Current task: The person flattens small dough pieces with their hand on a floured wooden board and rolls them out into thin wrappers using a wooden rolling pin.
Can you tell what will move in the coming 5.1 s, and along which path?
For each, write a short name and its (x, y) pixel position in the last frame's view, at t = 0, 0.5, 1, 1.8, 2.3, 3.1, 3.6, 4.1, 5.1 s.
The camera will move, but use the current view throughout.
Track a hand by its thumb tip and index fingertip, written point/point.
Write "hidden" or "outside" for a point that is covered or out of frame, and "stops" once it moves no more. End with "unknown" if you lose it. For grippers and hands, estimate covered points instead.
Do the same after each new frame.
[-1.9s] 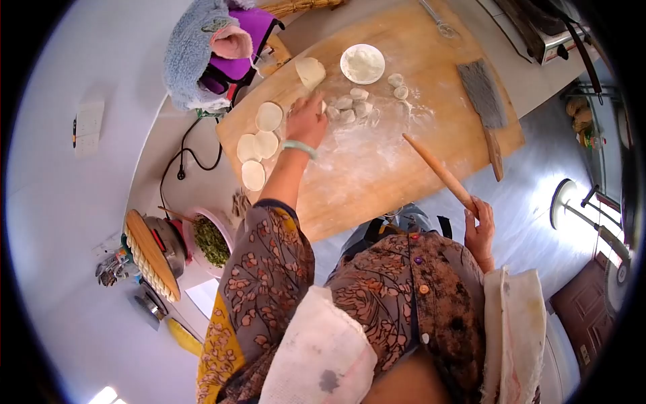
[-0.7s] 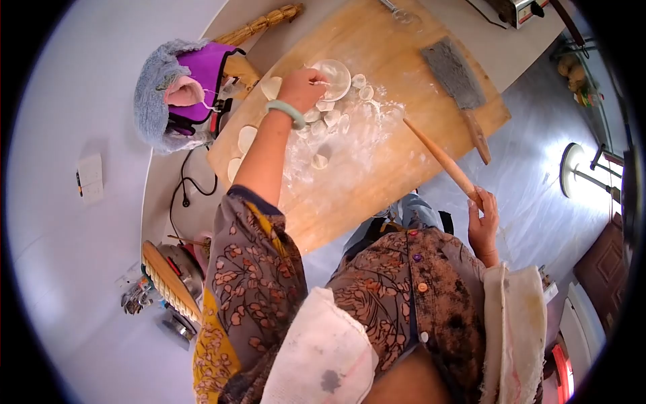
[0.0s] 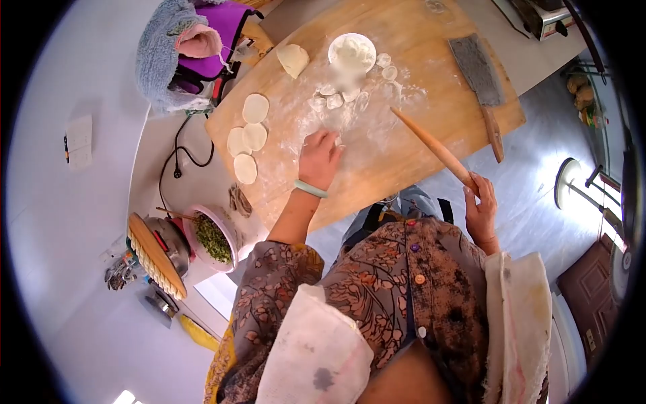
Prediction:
wooden rolling pin: (436, 148) (437, 151) (433, 149) (439, 150) (438, 150) (396, 133) (366, 141) (364, 136) (359, 140)
small dough piece: (337, 142) (355, 147) (334, 135) (335, 130) (346, 138) (365, 151) (364, 150) stops
left hand: (338, 150)/(336, 133) (357, 151)/(351, 138) (355, 168)/(334, 138) (333, 138)/(321, 120) (391, 153)/(365, 119) (379, 176)/(347, 142) (344, 160)/(310, 136) stops
right hand: (469, 189)/(471, 175) (470, 190)/(472, 176) (467, 186)/(468, 173) (472, 190)/(474, 176) (469, 189)/(471, 176) (443, 157)/(439, 141) (400, 136)/(382, 122) (410, 125)/(397, 109) (399, 130)/(385, 117)

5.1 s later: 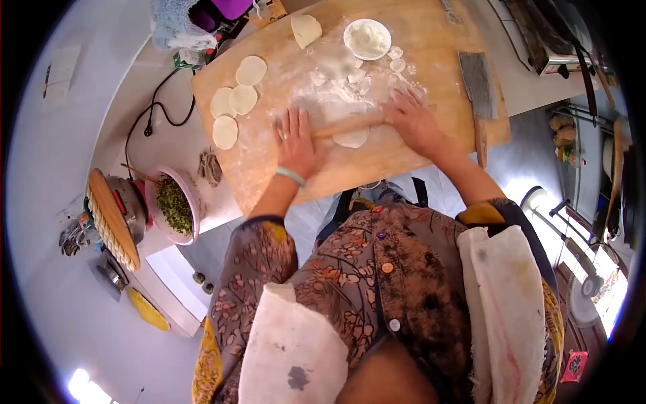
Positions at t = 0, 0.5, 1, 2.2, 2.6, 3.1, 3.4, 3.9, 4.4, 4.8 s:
wooden rolling pin: (353, 123) (352, 119) (352, 130) (351, 137) (349, 130) (354, 142) (354, 147) (357, 135) (353, 139) (377, 165)
small dough piece: (351, 132) (351, 133) (351, 139) (347, 144) (346, 144) (346, 143) (347, 141) (346, 145) stops
left hand: (330, 144)/(302, 110) (327, 138)/(302, 105) (327, 144)/(300, 108) (330, 160)/(302, 126) (326, 141)/(300, 108) (332, 155)/(309, 121) (335, 167)/(311, 135) (328, 164)/(302, 134) (337, 175)/(308, 144) (343, 156)/(336, 132)
right hand: (395, 121)/(385, 106) (396, 122)/(387, 106) (400, 140)/(396, 124) (398, 135)/(389, 118) (393, 132)/(384, 114) (403, 143)/(396, 127) (391, 145)/(383, 130) (390, 132)/(383, 120) (394, 132)/(385, 117) (418, 165)/(410, 153)

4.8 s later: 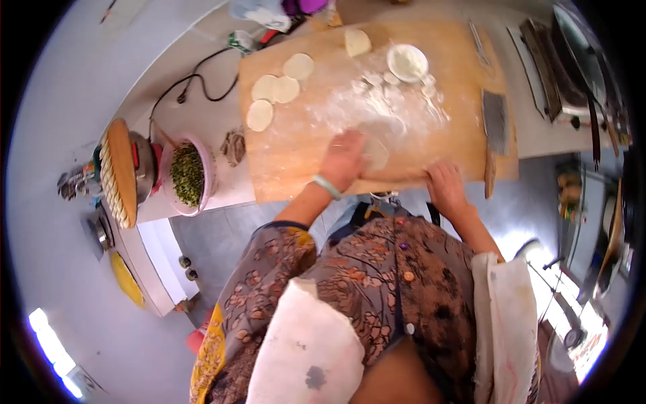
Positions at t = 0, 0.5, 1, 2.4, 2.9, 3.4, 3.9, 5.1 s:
wooden rolling pin: (396, 176) (406, 189) (408, 186) (438, 180) (436, 175) (446, 181) (449, 184) (448, 166)
small dough piece: (372, 154) (372, 161) (283, 126) (278, 124) stops
small dough piece: (359, 88) (359, 88) (359, 88) (350, 130) (354, 127) (403, 117) hidden (403, 142)
left hand: (367, 161)/(365, 137) (369, 155)/(366, 148) (270, 126)/(269, 123) (364, 163)/(354, 129) (355, 150)/(356, 126) (397, 124)/(396, 104) (407, 163)/(412, 125) (395, 143)/(405, 122)
right hand: (432, 182)/(427, 170) (445, 198)/(443, 185) (446, 199)/(447, 187) (460, 211)/(466, 201) (459, 208)/(466, 198) (464, 216)/(471, 208) (466, 219)/(474, 211) (460, 207)/(470, 198)

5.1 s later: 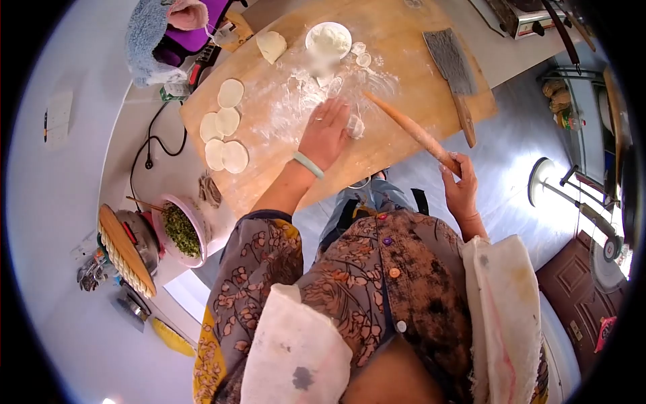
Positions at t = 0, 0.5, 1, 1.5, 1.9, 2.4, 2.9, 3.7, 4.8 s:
wooden rolling pin: (414, 130) (418, 132) (414, 134) (382, 132) (340, 140) (348, 145) (332, 126) (343, 134) (337, 141)
small dough piece: (354, 126) (331, 115) (359, 127) (348, 134) (339, 140) (341, 142) (335, 137) stops
left hand: (348, 131)/(348, 105) (334, 123)/(335, 114) (376, 145)/(360, 112) (362, 169)/(344, 133) (323, 168)/(291, 140) (327, 173)/(298, 141) (313, 152)/(282, 127) (320, 164)/(293, 134) (314, 161)/(289, 128)
right hand: (443, 168)/(450, 156) (445, 169)/(452, 158) (441, 172)/(448, 161) (424, 161)/(427, 147) (384, 134)/(373, 121) (394, 128)/(381, 111) (381, 113)/(362, 99) (390, 120)/(374, 107) (385, 138)/(376, 125)

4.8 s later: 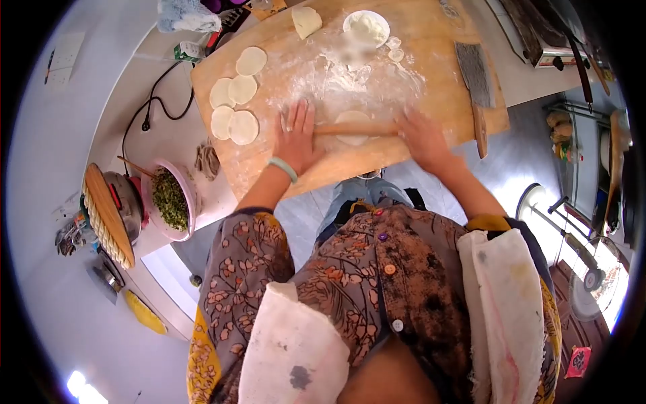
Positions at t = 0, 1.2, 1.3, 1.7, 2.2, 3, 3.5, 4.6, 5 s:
wooden rolling pin: (356, 128) (360, 133) (361, 148) (364, 133) (364, 123) (367, 140) (365, 134) (403, 118) (400, 116)
small dough piece: (353, 127) (355, 129) (356, 129) (356, 131) (355, 129) (355, 132) (356, 131) (360, 143) (315, 135)
left hand: (328, 144)/(308, 107) (335, 148)/(321, 105) (333, 164)/(320, 121) (339, 157)/(324, 116) (341, 144)/(319, 106) unknown
right hand: (405, 134)/(397, 120) (402, 149)/(397, 135) (400, 163)/(397, 149) (406, 141)/(404, 129) (408, 126)/(402, 110) (419, 146)/(411, 133) (408, 144)/(403, 128) (438, 159)/(441, 145) (434, 157)/(437, 143)

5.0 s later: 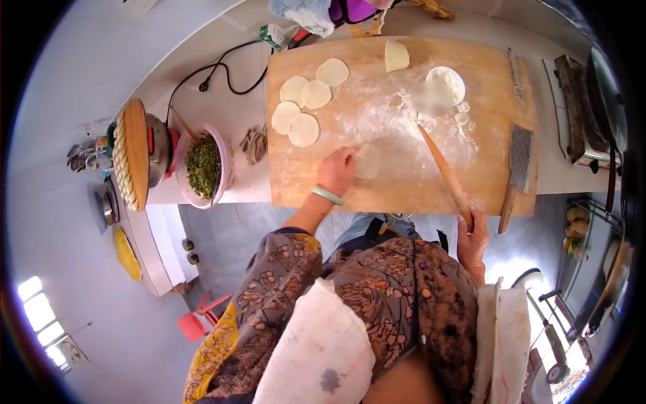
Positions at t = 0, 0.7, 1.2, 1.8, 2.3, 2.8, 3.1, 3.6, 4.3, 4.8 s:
wooden rolling pin: (447, 174) (463, 185) (468, 194) (468, 194) (472, 194) (475, 193) (469, 192) (468, 194) (467, 195) (450, 190)
small dough piece: (366, 162) (321, 120) stops
small dough piece: hidden (410, 113) (410, 115) (417, 148) (418, 148) (419, 147) (419, 147) hidden hidden hidden
left hand: (354, 157)/(354, 151) (353, 126)/(351, 109) (415, 123)/(409, 107) (420, 160)/(419, 130) (422, 180)/(450, 154) (423, 180)/(449, 154) (411, 180)/(422, 148) (421, 169)/(414, 132) (440, 182)/(438, 144) (412, 203)/(422, 166)
right hand: (462, 219)/(469, 208) (467, 229)/(475, 221) (469, 238)/(477, 232) stops

